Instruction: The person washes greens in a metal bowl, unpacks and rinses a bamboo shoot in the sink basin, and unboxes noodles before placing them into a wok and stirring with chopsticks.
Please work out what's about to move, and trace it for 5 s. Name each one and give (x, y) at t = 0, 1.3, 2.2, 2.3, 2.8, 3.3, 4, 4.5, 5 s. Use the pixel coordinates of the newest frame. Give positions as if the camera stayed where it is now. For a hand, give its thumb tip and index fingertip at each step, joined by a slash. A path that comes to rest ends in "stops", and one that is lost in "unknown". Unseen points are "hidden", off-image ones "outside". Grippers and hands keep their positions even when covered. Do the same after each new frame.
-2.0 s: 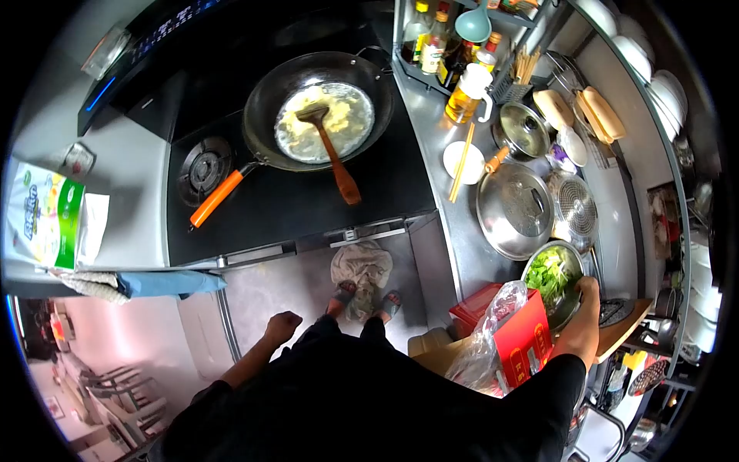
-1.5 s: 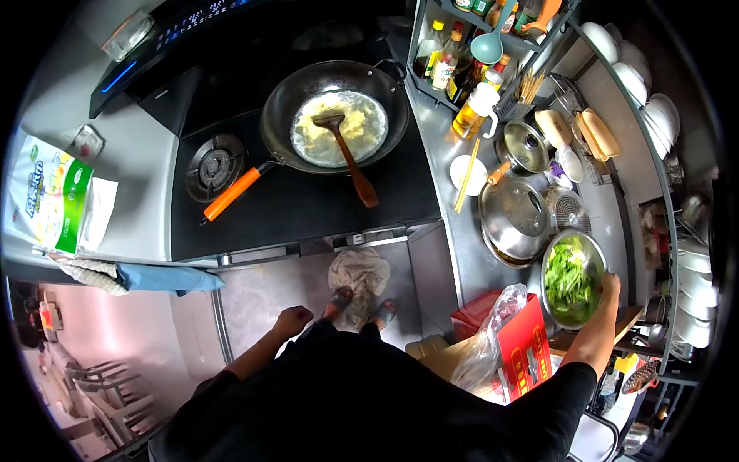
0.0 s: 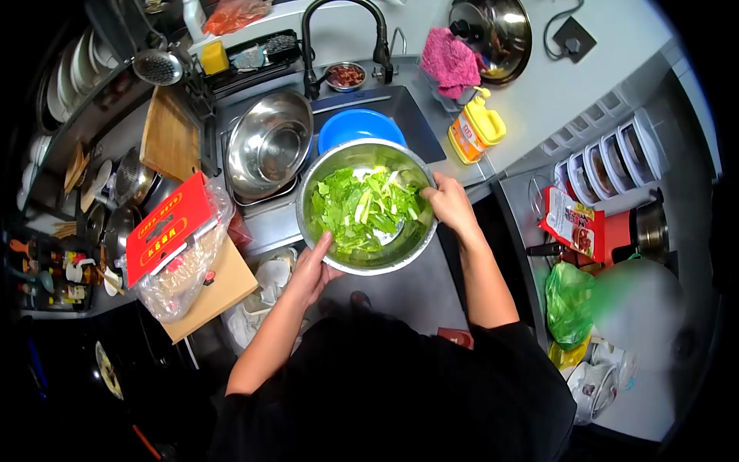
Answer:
steel bowl of chopped greens: (367, 207) (373, 132) (381, 137) stops
left hand: (330, 234)/(342, 236) (362, 155)/(362, 158) (369, 161)/(367, 164) stops
right hand: (427, 190)/(425, 182) (401, 83)/(397, 84) (381, 82)/(374, 75) (383, 82)/(376, 74) (412, 103)/(409, 101) (415, 122)/(413, 125) stops

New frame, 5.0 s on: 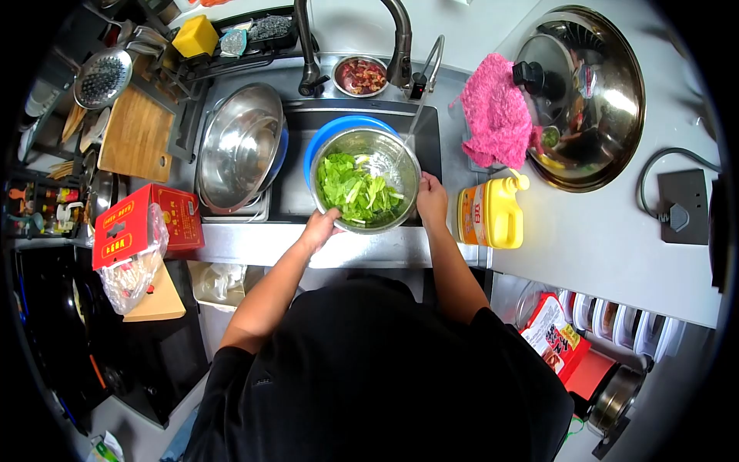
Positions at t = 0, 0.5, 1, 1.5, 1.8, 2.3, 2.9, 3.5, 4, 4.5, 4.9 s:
steel bowl of chopped greens: (365, 180) (365, 180) (365, 181) (365, 181) (365, 181) (366, 180) (365, 180) (358, 178) (324, 205) (157, 360) (111, 391)
left hand: (339, 211)/(340, 205) (339, 211)/(340, 204) (339, 211)/(340, 204) (338, 210)/(341, 205) (338, 211)/(340, 205) (338, 211)/(340, 206) (338, 210)/(340, 206) (337, 205)/(342, 199) (296, 248)/(300, 238) (163, 390)/(166, 375) (123, 421)/(124, 409)
right hand: (423, 178)/(423, 174) (425, 181)/(424, 176) (426, 178)/(424, 174) (427, 180)/(425, 176) (426, 177)/(424, 174) (420, 98)/(417, 100) (398, 85)/(397, 93) (423, 105)/(415, 107) (417, 180)/(411, 182) (321, 253)/(315, 244) (131, 367)/(129, 360)

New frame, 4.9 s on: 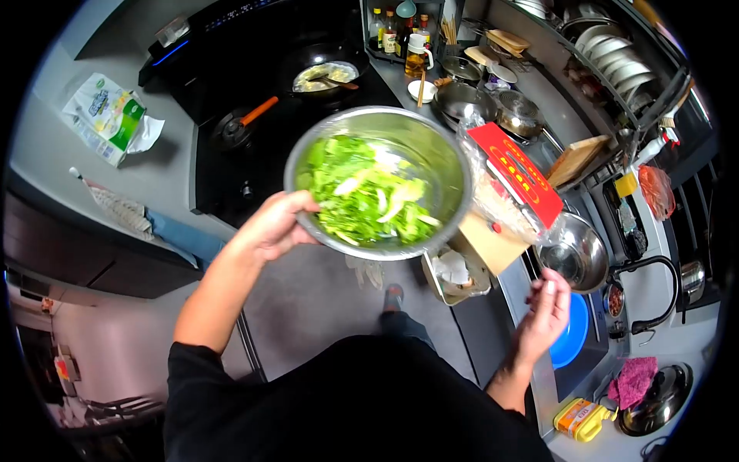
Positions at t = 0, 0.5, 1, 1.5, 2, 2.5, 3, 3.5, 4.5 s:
steel bowl of chopped greens: (379, 182) (266, 80) (261, 64) (271, 64) (281, 55) (285, 54) (286, 53) (287, 54) (249, 61)
left hand: (315, 203)/(330, 201) (227, 98)/(238, 102) (229, 74)/(235, 78) (239, 69)/(242, 74) (254, 51)/(255, 57) (260, 43)/(259, 50) (265, 39)/(263, 47) (268, 38)/(264, 47) (229, 80)/(239, 83)
right hand: (551, 282)/(545, 272) (325, 100)/(325, 91) (245, 65)/(273, 52) (255, 57)/(275, 53) (265, 55)/(279, 56) (269, 50)/(282, 55) (269, 48)/(279, 57) (269, 49)/(280, 58) (307, 23)/(310, 21)

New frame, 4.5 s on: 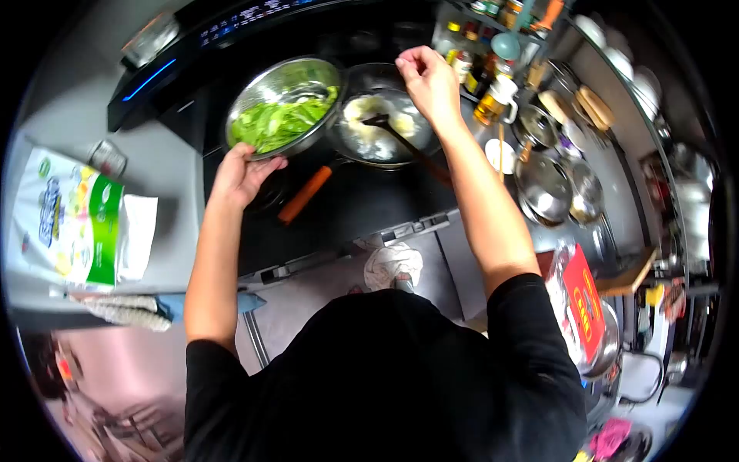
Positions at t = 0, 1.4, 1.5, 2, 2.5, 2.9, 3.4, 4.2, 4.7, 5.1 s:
steel bowl of chopped greens: (284, 107) (472, 237) (469, 237) (481, 235) (491, 233) (493, 234) (464, 255) (241, 260) (222, 251) (225, 245)
domed steel lid: (543, 187) (547, 186) (547, 185) (551, 193) (554, 193) (551, 201) (548, 189) (545, 190) (553, 186) (553, 186)
left hand: (253, 145)/(268, 143) (437, 251)/(438, 244) (434, 256)/(434, 251) (449, 254)/(450, 245) (457, 245)/(459, 244) (457, 252)/(457, 249) (432, 276)/(434, 274) (249, 299)/(249, 290) (228, 282)/(232, 274) (217, 276)/(233, 271)
right hand: (401, 64)/(405, 60) (559, 173)/(562, 165) (560, 175)/(560, 170) (567, 193)/(568, 187) (580, 189)/(592, 182) (557, 207)/(565, 202) (559, 176)/(563, 173) (564, 178)/(570, 182) (579, 188)/(591, 188) (577, 200)/(586, 202)

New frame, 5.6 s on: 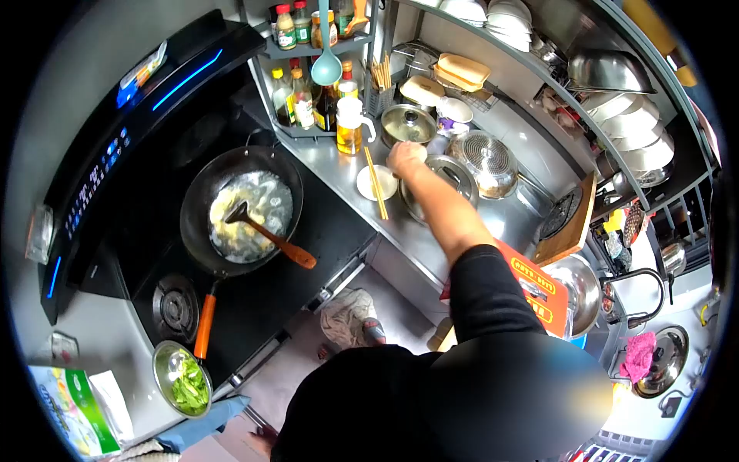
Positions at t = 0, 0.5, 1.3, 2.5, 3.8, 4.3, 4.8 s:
small saucepan with wooden handle: (408, 127) (408, 125) (431, 126) (419, 233) (425, 216) (418, 228) (360, 299)
glass lid with black knob: (409, 122) (409, 119) (432, 119) (426, 238) (294, 159) (370, 183) (358, 293)
left hand: (242, 431)/(252, 426) (270, 397)/(280, 401) (281, 380)/(288, 384) (394, 305)/(387, 289) (320, 143)/(329, 138) (379, 172)/(385, 163) (360, 334)/(346, 307)
right hand: (394, 156)/(400, 154) (389, 147)/(388, 152) (455, 201)/(460, 193) (475, 323)/(473, 304) (481, 309)/(482, 290) (482, 318)/(480, 299) (467, 365)/(457, 347)

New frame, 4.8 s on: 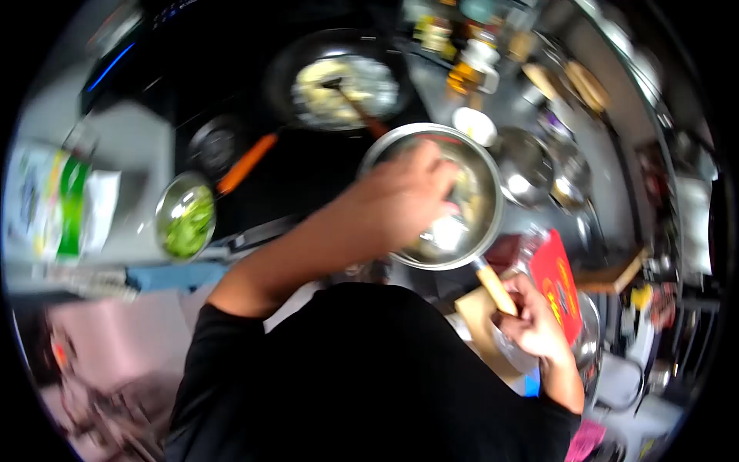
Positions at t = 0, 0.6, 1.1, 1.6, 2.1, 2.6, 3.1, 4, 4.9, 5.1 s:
small saucepan with wooden handle: (433, 201) (195, 219) (178, 170) (200, 141) stops
glass lid with black knob: (432, 195) (163, 218) (140, 154) (145, 152) (173, 139) (193, 136) (195, 137) (186, 140) stops
wooden spatula: (356, 107) (356, 107) (356, 107) (356, 107) (356, 107) (356, 107) (356, 107) (357, 98) (365, 93) (372, 92)
left hand: (446, 214)/(448, 178) (159, 222)/(146, 196) (128, 162)/(131, 153) (135, 157)/(133, 149) (162, 133)/(157, 130) (192, 127)/(184, 121) (197, 131)/(189, 122) (230, 188)/(213, 170) (248, 176)/(234, 167) (245, 177)/(232, 167)
right hand: (498, 321)/(501, 295) (257, 313)/(256, 288) (192, 233)/(197, 221) (209, 199)/(217, 188) (205, 184)/(210, 181) (201, 184)/(205, 186) (296, 235)/(297, 235) (384, 141)/(414, 127) (391, 99)/(395, 94) (396, 95)/(401, 93)

